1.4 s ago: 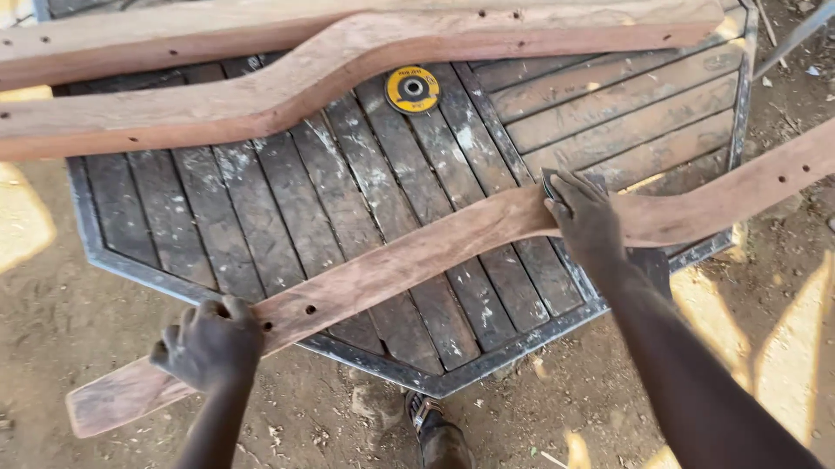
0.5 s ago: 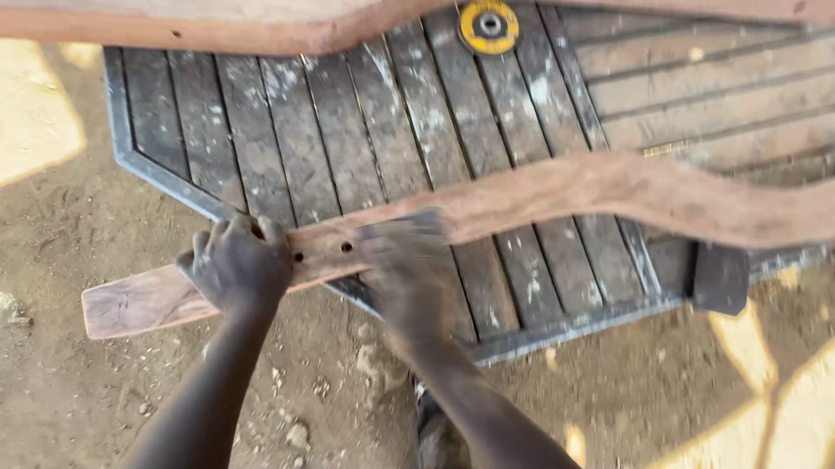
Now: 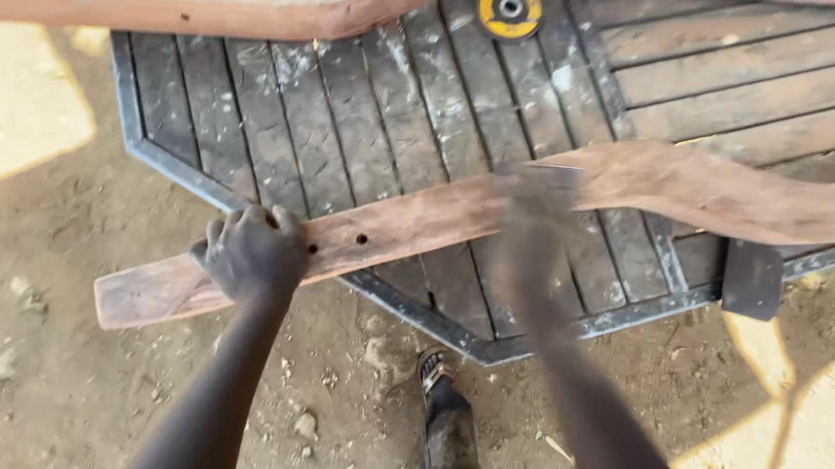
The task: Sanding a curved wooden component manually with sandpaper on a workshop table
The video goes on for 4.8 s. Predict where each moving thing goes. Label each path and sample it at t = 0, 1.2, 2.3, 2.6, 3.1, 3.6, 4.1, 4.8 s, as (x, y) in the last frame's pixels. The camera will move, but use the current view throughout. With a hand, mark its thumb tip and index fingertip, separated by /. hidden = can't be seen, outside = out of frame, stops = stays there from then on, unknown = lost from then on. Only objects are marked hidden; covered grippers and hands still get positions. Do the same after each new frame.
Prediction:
dark folded sandpaper: (540, 185) (436, 212) (624, 193) (466, 219) (357, 229) (461, 202) (550, 195) (425, 201)
long curved wooden piece with drilled holes: (590, 177) (568, 178) (581, 177) (586, 177) (582, 178) (568, 180) (567, 179) (586, 175)
right hand: (499, 202)/(503, 188) (412, 237)/(410, 209) (603, 199)/(599, 166) (464, 249)/(463, 222) (409, 245)/(406, 228) (444, 220)/(451, 199) (487, 218)/(481, 200) (392, 223)/(375, 205)

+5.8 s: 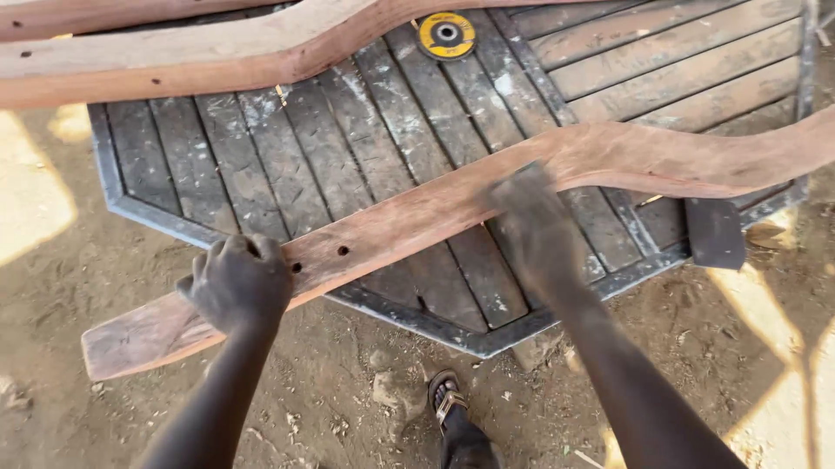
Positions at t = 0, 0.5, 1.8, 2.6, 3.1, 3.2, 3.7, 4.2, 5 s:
dark folded sandpaper: (517, 188) (432, 221) (404, 222) (307, 262) (289, 286) (211, 328) (238, 321) (210, 283) (353, 228)
long curved wooden piece with drilled holes: (545, 159) (544, 162) (509, 184) (447, 189) (438, 175) (429, 170) (419, 172) (439, 152) (463, 159)
left hand: (260, 241)/(255, 255) (260, 240)/(257, 254) (242, 237)/(249, 249) (162, 281)/(175, 297) (149, 284)/(155, 305) (137, 276)/(140, 308) (126, 286)/(134, 301) (125, 285)/(137, 298) (124, 277)/(131, 296)
right hand: (508, 221)/(498, 189) (430, 256)/(424, 234) (408, 259)/(401, 224) (286, 290)/(286, 258) (267, 315)/(265, 296) (194, 381)/(184, 342) (209, 364)/(224, 335) (181, 326)/(190, 289) (340, 259)/(336, 222)

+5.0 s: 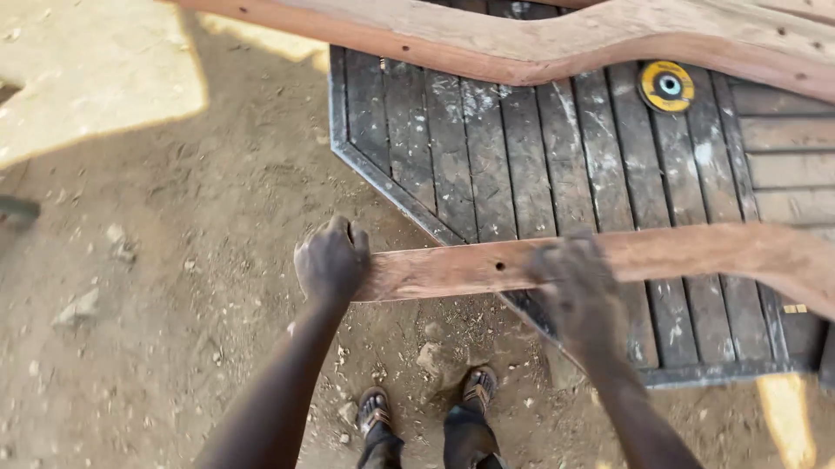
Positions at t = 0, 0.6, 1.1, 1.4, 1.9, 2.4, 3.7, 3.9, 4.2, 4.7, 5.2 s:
dark folded sandpaper: (564, 258) (513, 286) (355, 269) (419, 276) (380, 280) (469, 293) (406, 299) (404, 299) (408, 294) (593, 268) (541, 264)
long curved wooden piece with drilled holes: (711, 249) (748, 267) (703, 273) (696, 273) (704, 276) (733, 279) (707, 281) (705, 277) (714, 279) (742, 272) (750, 263)
left hand: (358, 228)/(349, 242) (323, 250)/(353, 255) (272, 251)/(351, 245) (284, 245)/(353, 243) (270, 253)/(353, 242) (301, 243)/(352, 253) (287, 249)/(351, 252) (285, 248)/(350, 251) (282, 245)/(347, 250) (287, 248)/(338, 263) (305, 240)/(324, 272)
right hand: (539, 278)/(550, 247) (520, 316)/(495, 300) (362, 309)/(341, 285) (427, 318)/(405, 296) (384, 326)/(368, 305) (483, 324)/(453, 309) (407, 339)/(386, 320) (412, 339)/(389, 323) (408, 335)/(387, 317) (589, 290)/(584, 248) (528, 270)/(531, 236)

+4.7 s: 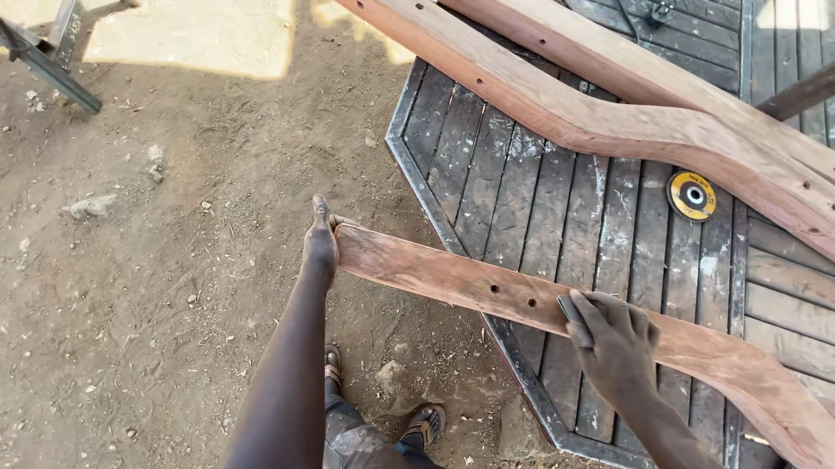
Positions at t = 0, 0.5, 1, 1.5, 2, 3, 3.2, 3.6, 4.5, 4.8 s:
dark folded sandpaper: (578, 317) (532, 295) (580, 295) (480, 273) (400, 235) (423, 244) (423, 248) (571, 279) (398, 248) (398, 258)
long curved wooden piece with drilled holes: (711, 356) (722, 359) (715, 353) (717, 351) (704, 346) (713, 346) (709, 346) (714, 343) (663, 313) (668, 302)
left hand: (315, 198)/(353, 229) (330, 200)/(335, 236) (329, 205)/(353, 228) (321, 211)/(347, 231) (327, 209)/(351, 233) (337, 217)/(357, 235) (339, 220)/(359, 239) (339, 219)/(355, 232) (352, 225)/(367, 239) (339, 206)/(363, 233)
right hand: (568, 336)/(575, 295) (519, 296)/(531, 269) (567, 295)/(582, 289) (473, 276)/(485, 243) (388, 234)/(399, 215) (411, 237)/(442, 221) (412, 242)/(448, 230) (546, 276)/(574, 266) (380, 249)/(409, 231) (385, 257)/(412, 237)

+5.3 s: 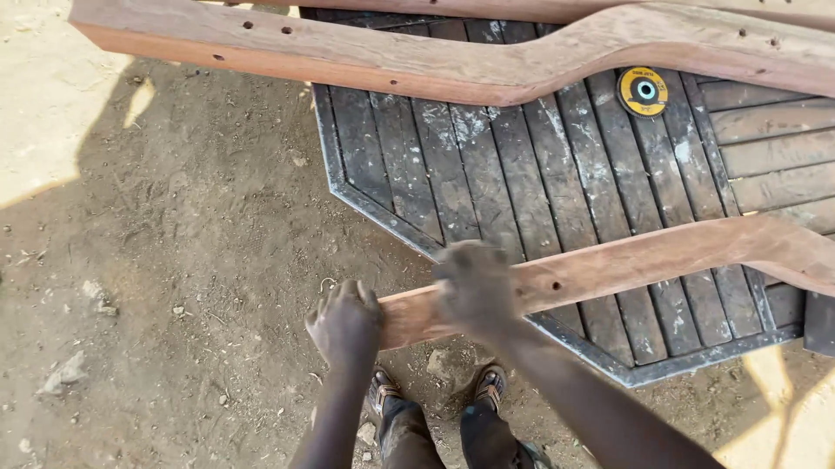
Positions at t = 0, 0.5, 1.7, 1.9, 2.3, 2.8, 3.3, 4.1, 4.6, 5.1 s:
dark folded sandpaper: (447, 271) (599, 253) (718, 242) (627, 255) (618, 253) (640, 262) hidden hidden hidden (591, 258)
long curved wooden piece with drilled holes: (724, 242) (763, 240) (752, 243) stops
left hand: (359, 285)/(363, 298) (477, 255)/(450, 271) (482, 259)/(470, 272) stops
right hand: (436, 286)/(447, 271) (591, 248)/(610, 236) (719, 230)/(726, 224) (618, 250)/(624, 243) (612, 242)/(622, 232) (568, 244)/(581, 229) (726, 196)/(737, 205) (658, 199)/(680, 192) (625, 210)/(637, 217) (518, 247)/(533, 233)

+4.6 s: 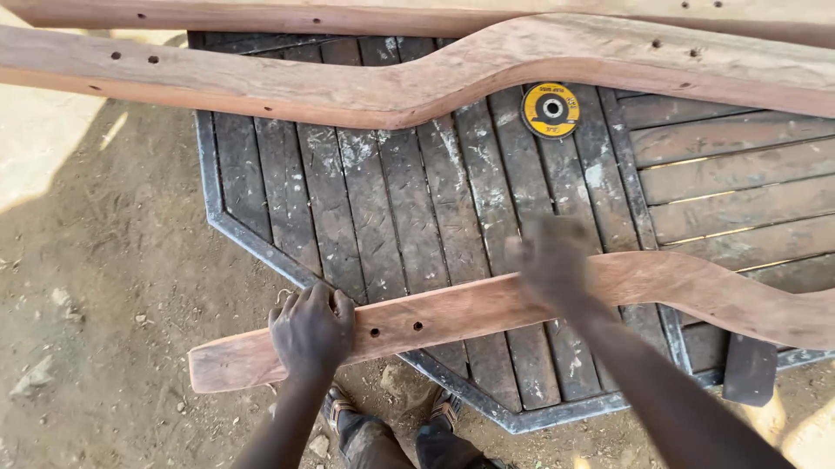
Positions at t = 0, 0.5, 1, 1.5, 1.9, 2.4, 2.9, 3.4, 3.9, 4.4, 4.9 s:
dark folded sandpaper: hidden (456, 291) (609, 257) (499, 297) (645, 253) (641, 274) (645, 272) (547, 296) (625, 269) (492, 303) (648, 249)
right hand: (507, 236)/(524, 243) (378, 279)/(396, 264) (607, 240)/(624, 240) (429, 292)/(439, 268) (641, 234)/(650, 231) (653, 234)/(653, 244) (658, 224)/(656, 230) (481, 274)/(481, 261) (631, 229)/(643, 218) (414, 282)/(423, 274) (656, 206)/(656, 205)

